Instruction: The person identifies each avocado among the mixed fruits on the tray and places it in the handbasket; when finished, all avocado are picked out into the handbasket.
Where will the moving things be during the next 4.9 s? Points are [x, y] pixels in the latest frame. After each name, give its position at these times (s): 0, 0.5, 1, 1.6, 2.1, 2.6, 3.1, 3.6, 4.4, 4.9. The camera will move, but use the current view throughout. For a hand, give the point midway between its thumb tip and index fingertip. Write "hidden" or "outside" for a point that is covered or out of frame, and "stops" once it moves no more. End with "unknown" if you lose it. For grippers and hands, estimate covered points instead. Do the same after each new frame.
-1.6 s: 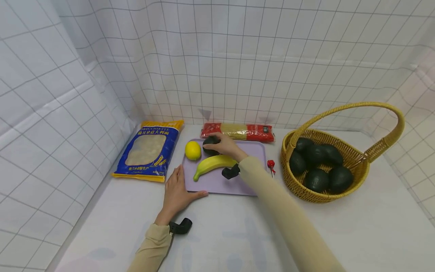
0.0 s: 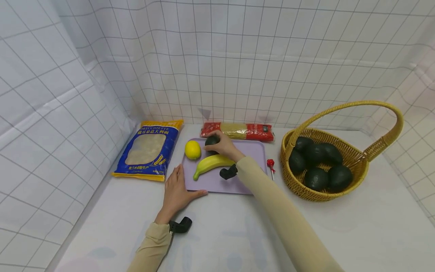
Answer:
dark green avocado: [213, 144] [215, 137] [218, 141] [230, 150] [253, 153] [291, 150] [328, 151] [322, 158] [313, 166] [308, 170]
right hand: [199, 142] [202, 132] [204, 137] [218, 145] [244, 148] [286, 142] [327, 141] [316, 151] [298, 162] [292, 166]

